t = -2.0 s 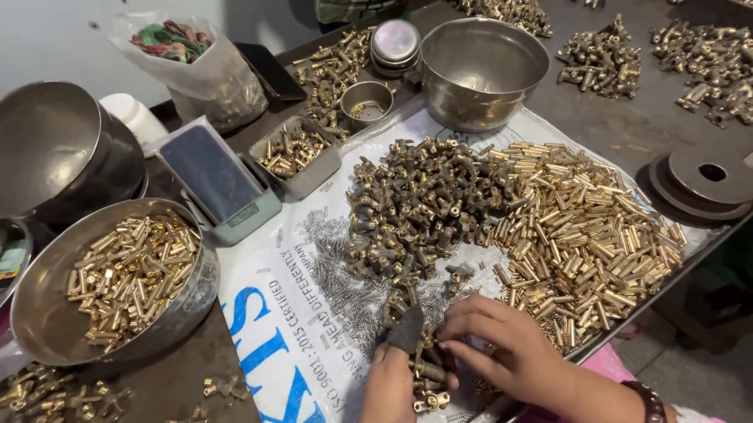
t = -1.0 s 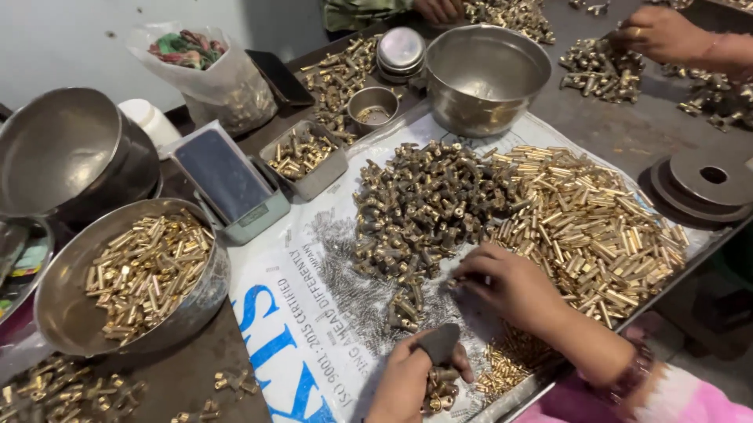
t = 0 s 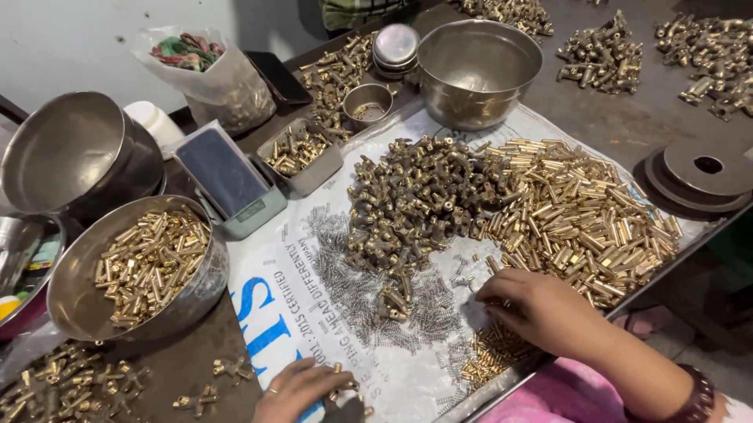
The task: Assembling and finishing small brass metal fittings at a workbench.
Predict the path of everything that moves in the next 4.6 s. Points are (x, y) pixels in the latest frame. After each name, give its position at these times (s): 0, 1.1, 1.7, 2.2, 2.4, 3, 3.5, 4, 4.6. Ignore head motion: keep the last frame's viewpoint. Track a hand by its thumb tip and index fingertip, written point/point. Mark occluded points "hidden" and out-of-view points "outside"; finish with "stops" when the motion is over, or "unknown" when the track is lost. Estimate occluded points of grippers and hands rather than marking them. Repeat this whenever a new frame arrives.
cross-shaped brass valve fitting: hidden (393, 326) (437, 342) (441, 343) (437, 347) (436, 344) (443, 343) (430, 348) (418, 338)
left hand: (331, 407)/(339, 373) (405, 345)/(405, 315) (454, 355)/(455, 327) (453, 357)/(455, 333) (441, 370)/(448, 335) (448, 361)/(452, 337) (463, 359)/(466, 341) (425, 326)/(448, 350) (404, 316)/(432, 344)
right hand: (492, 319)/(476, 302) (449, 315)/(437, 294) (464, 335)/(459, 325) (483, 271)/(481, 261) (460, 330)/(450, 323) (450, 333)/(461, 330) (452, 326)/(449, 330) (481, 257)/(475, 248) (451, 318)/(446, 308)

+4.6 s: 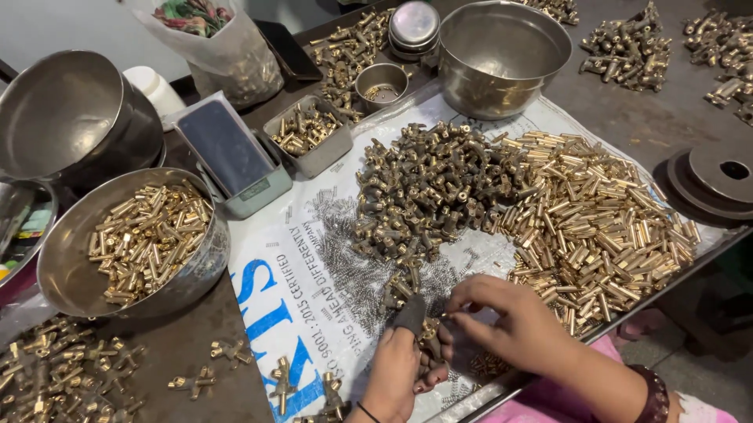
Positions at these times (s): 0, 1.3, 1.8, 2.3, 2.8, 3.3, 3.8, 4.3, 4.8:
grey electric screwdriver: hidden hidden hidden (229, 331) (508, 302) (621, 327) (632, 352) (625, 337) (614, 355)
cross-shaped brass valve fitting: (428, 335) (402, 367) (402, 367) (402, 367) (404, 370) (407, 372) (425, 335) (428, 314) (422, 323)
left hand: (412, 310)/(440, 340) (371, 396)/(349, 336) unknown
right hand: (464, 316)/(459, 304) (466, 337)/(468, 326) (479, 319)/(479, 308) (436, 354)/(416, 308) (505, 322)/(479, 273) (566, 358)/(552, 296) (589, 389)/(585, 317) (571, 361)/(567, 306) (555, 370)/(557, 318)

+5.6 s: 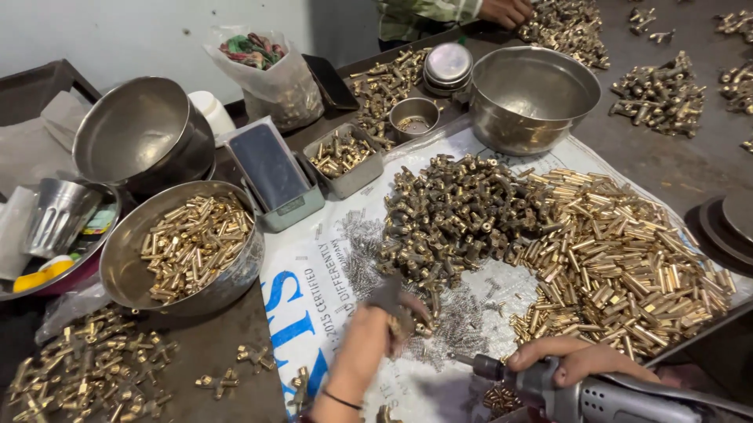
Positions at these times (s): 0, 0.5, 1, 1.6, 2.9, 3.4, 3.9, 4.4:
grey electric screwdriver: (600, 399) (594, 380) (593, 383) (599, 401) hidden (522, 415) (532, 408) (584, 417)
cross-shaped brass valve fitting: (406, 320) (327, 311) stops
cross-shaped brass valve fitting: (300, 389) (301, 373) (347, 372) (418, 369) (414, 382) (365, 311) (319, 283) (319, 283)
cross-shaped brass valve fitting: (349, 403) (349, 403) (349, 403) (349, 403) (349, 403) (349, 403) (350, 413) (364, 332)
left hand: (391, 301)/(416, 308) (310, 380)/(292, 347) (318, 373)/(322, 321) (412, 324)/(444, 358) (429, 336)/(446, 364) (362, 341)/(364, 317) (325, 413)/(351, 371) (375, 352)/(388, 337)
right hand: (650, 373)/(561, 379) (540, 398)/(546, 347) (538, 401)/(543, 351) (611, 386)/(554, 375) unknown

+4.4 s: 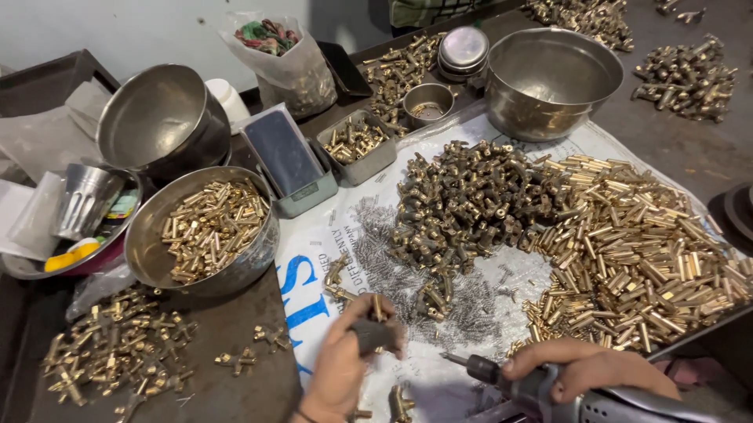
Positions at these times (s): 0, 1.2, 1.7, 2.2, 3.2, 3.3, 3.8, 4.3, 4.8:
grey electric screwdriver: (600, 408) (596, 381) (601, 386) (598, 398) (600, 392) (599, 396) (591, 396) (492, 412) (484, 418)
cross-shaped brass valve fitting: (378, 317) (406, 353) (407, 357) (416, 364) (342, 310) stops
cross-shaped brass valve fitting: (401, 404) hidden hidden hidden (421, 358) (429, 359) (412, 354) (426, 369) (426, 376)
left hand: (388, 339)/(402, 325) (384, 314)/(421, 323) (387, 318)/(422, 329) (393, 316)/(427, 327) (414, 336)/(426, 327) (427, 322)/(436, 345) (397, 306)/(438, 343) (426, 329)/(443, 355) (432, 332)/(449, 365)
right hand: (613, 397)/(558, 399) (542, 408)/(547, 350) (567, 405)/(554, 345) (617, 372)/(552, 369) (544, 413)/(552, 353) (546, 416)/(553, 359) (618, 375)/(546, 371) outside/(493, 417) outside/(497, 421)

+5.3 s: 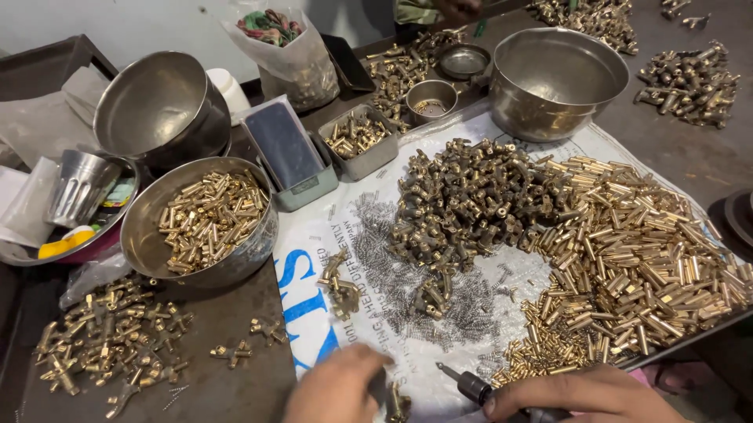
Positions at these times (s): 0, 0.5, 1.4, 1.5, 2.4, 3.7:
grey electric screwdriver: (518, 408) (526, 407) (605, 398) (604, 376) (589, 348) hidden
cross-shaped brass valve fitting: (397, 352) (362, 331) stops
cross-shaped brass valve fitting: (397, 403) (409, 348) (410, 375) (409, 381) (374, 302) (374, 302)
left hand: (366, 391)/(382, 350) (398, 365)/(417, 332) (399, 323)/(445, 352) (397, 327)/(441, 350) (416, 359)/(422, 324) (157, 372)/(147, 328)
right hand: (570, 411)/(514, 404) outside (610, 393)/(555, 376) (584, 402)/(548, 356) (572, 366)/(529, 331) (467, 353)/(452, 319)

